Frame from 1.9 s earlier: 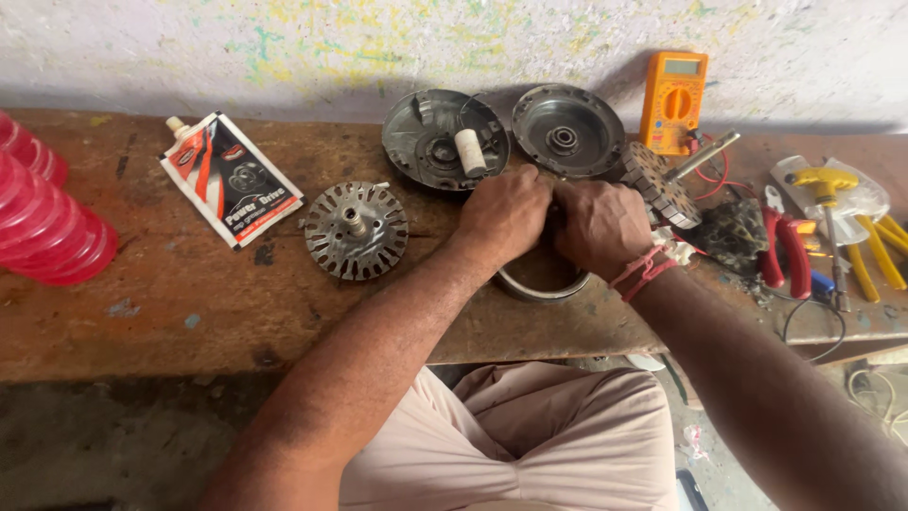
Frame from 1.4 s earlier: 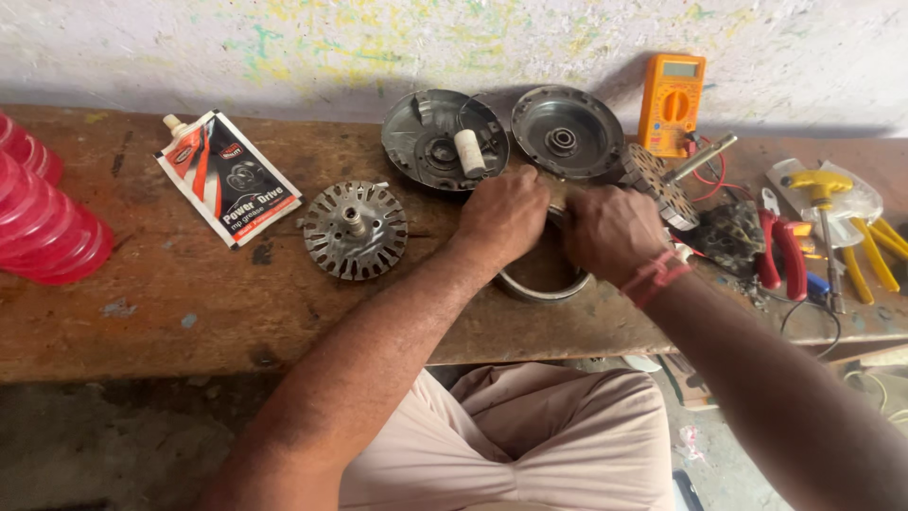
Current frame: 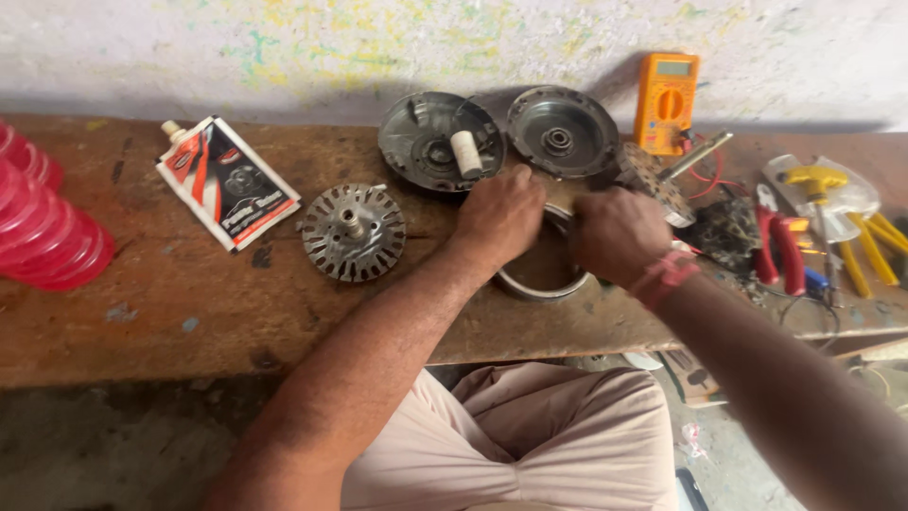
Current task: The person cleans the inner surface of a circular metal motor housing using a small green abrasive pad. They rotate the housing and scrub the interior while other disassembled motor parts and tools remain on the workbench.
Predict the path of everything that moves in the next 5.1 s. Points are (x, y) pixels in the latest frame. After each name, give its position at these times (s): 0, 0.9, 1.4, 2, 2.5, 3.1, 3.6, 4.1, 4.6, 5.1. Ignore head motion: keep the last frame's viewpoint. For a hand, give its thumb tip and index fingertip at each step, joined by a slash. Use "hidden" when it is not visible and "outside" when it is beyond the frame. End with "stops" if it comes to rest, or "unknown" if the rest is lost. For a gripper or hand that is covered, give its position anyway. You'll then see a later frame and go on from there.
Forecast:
small green abrasive pad: hidden (563, 201) (543, 203) (579, 235) hidden hidden hidden hidden hidden hidden
left hand: (528, 206)/(523, 198) (532, 207)/(526, 198) (524, 218)/(515, 217) (525, 240)/(500, 223) (511, 234)/(505, 217) (514, 235)/(508, 216) (516, 242)/(507, 214) (513, 243)/(503, 223) stops
right hand: (578, 226)/(587, 232) (574, 220)/(585, 225) (546, 217)/(551, 209) (577, 238)/(588, 231) (576, 223)/(586, 227) (571, 223)/(587, 226) (572, 224)/(588, 225) (581, 228)/(591, 241) (578, 229)/(588, 230) (580, 230)/(588, 230)

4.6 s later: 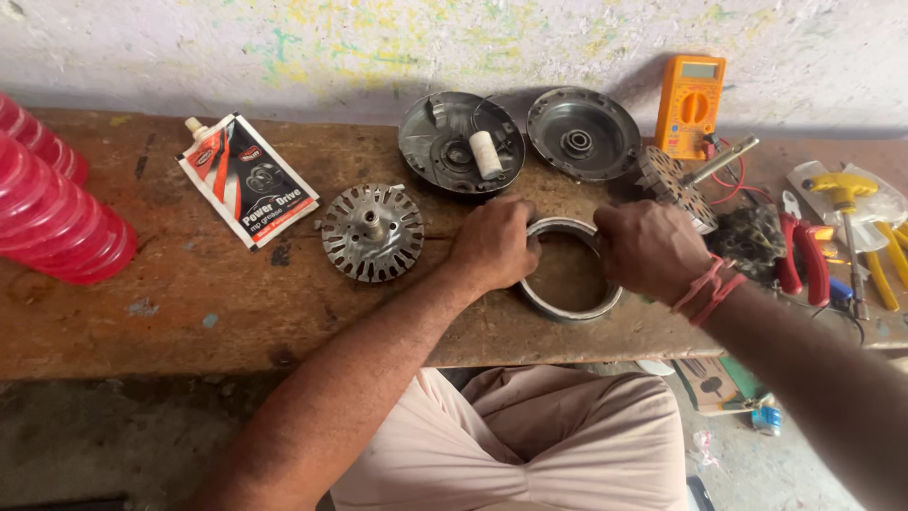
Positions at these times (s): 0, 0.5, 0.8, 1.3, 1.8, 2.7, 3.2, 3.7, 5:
circular metal motor housing ring: (569, 268) (568, 267) (563, 268) (565, 270) (587, 272) (551, 264) stops
small green abrasive pad: hidden hidden hidden hidden (590, 231) (522, 228) hidden hidden (534, 208)
left hand: (528, 251)/(522, 225) (528, 249)/(522, 226) (530, 249)/(522, 222) (531, 244)/(523, 226) (585, 256)/(575, 261) (526, 232)/(510, 223) (520, 231)/(517, 222) (519, 233)/(519, 211) (533, 214)/(527, 197)
right hand: (596, 234)/(607, 234) (598, 234)/(606, 234) (574, 222)/(586, 224) (586, 218)/(589, 212) (609, 242)/(606, 231) (566, 227)/(575, 213) stops

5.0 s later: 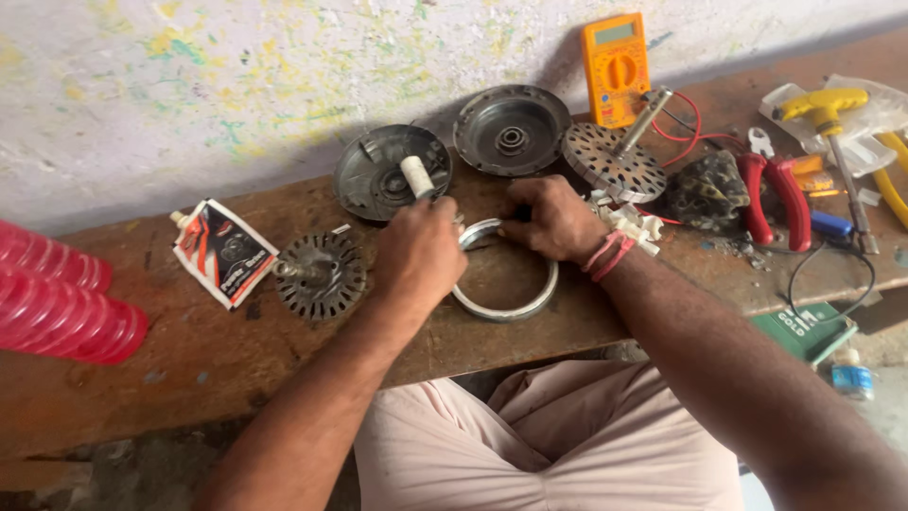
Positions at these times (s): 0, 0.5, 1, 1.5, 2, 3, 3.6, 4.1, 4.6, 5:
circular metal motor housing ring: (504, 270) (505, 269) (502, 268) (501, 269) (503, 273) (500, 274) (497, 271) (497, 271) (482, 273) (485, 269)
small green abrasive pad: (460, 223) (494, 223) hidden hidden hidden hidden hidden hidden hidden (455, 210)
left hand: (459, 228)/(450, 215) (477, 230)/(474, 223) (484, 227)/(484, 219) (480, 227)/(484, 215) (484, 226)/(487, 222) (479, 234)/(486, 224) (458, 244)/(455, 235) (468, 236)/(454, 223) (464, 236)/(458, 235) (448, 225)/(446, 210)
right hand: (506, 230)/(512, 214) (504, 230)/(506, 214) (505, 231)/(504, 213) (502, 234)/(501, 213) (500, 238)/(494, 210) (500, 237)/(483, 201) (503, 234)/(489, 202) (497, 231)/(505, 216) (497, 235)/(496, 219) (500, 244)/(491, 205)

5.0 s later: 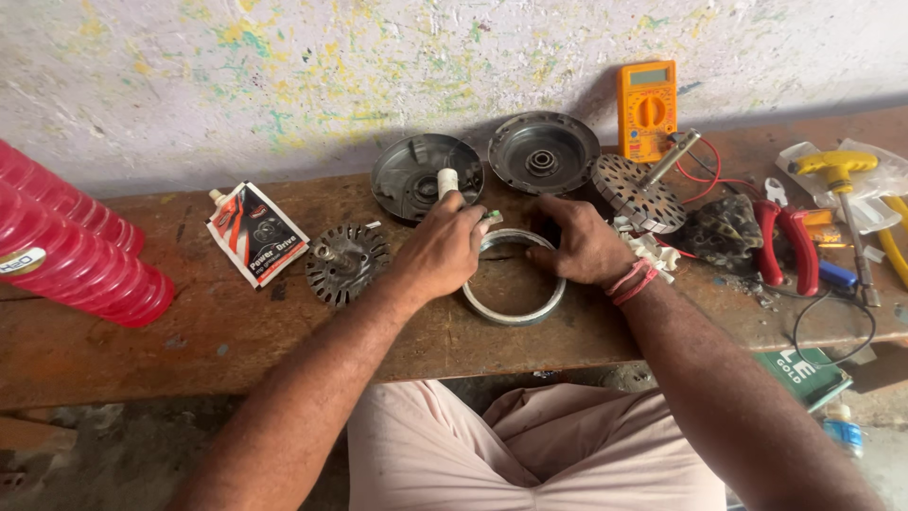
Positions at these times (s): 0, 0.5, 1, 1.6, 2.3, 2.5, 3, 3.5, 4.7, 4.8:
left hand: (483, 232)/(482, 219) (474, 253)/(467, 239) (492, 230)/(489, 234) (508, 228)/(515, 226) (479, 241)/(476, 237) (507, 231)/(507, 227) (514, 235)/(510, 234) (511, 237)/(514, 236) (519, 242)/(516, 243) (506, 240)/(504, 238)

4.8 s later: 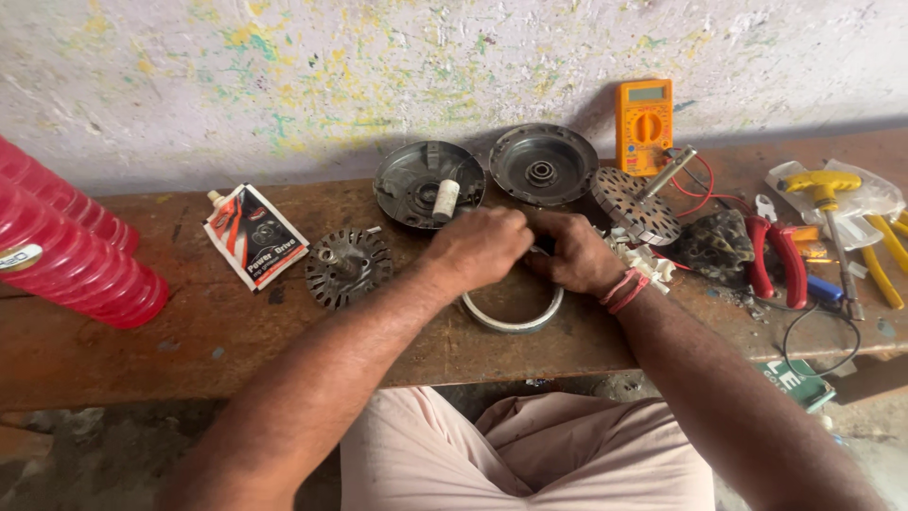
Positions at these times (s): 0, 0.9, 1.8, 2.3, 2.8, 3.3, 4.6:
left hand: (510, 245)/(508, 244) (516, 240)/(519, 234) (501, 240)/(499, 245) (500, 241)/(496, 247) (491, 243)/(482, 246) (493, 250)/(486, 252) (480, 240)/(471, 207)
right hand: (526, 260)/(520, 232) (527, 257)/(522, 230) (531, 258)/(519, 227) (527, 256)/(516, 216) (533, 258)/(525, 230) (530, 258)/(522, 230) (538, 259)/(542, 239)

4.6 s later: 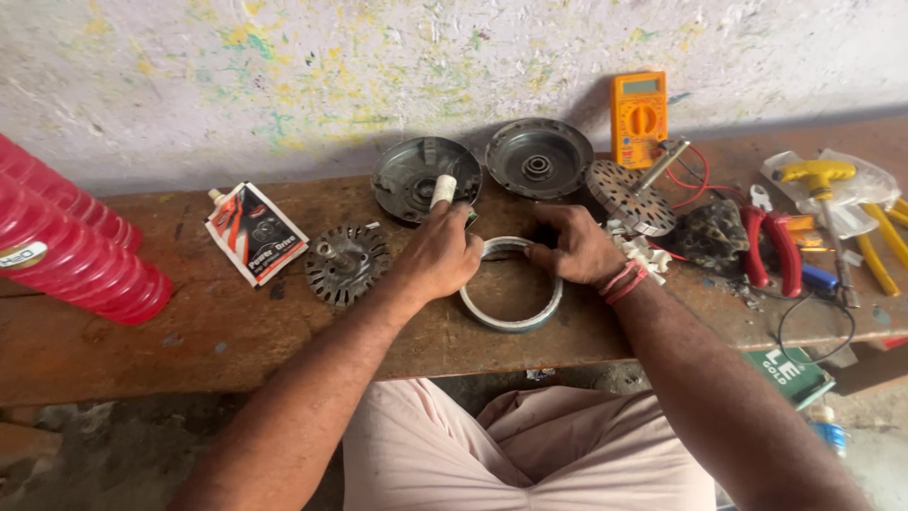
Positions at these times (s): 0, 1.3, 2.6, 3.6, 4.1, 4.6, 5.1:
small green abrasive pad: (470, 219) hidden hidden (544, 277) (527, 344) (529, 315) (537, 337)
left hand: (477, 236)/(468, 203) (517, 236)/(520, 232) (511, 240)/(506, 238) (551, 370)/(566, 350) (524, 364)/(528, 334) (520, 338)/(521, 293) (511, 337)/(519, 327)
right hand: (535, 254)/(539, 235) (532, 256)/(539, 239) (532, 252)/(531, 233) (548, 286)/(548, 281) (539, 352)/(541, 341) (543, 336)/(540, 310) (537, 345)/(542, 338)

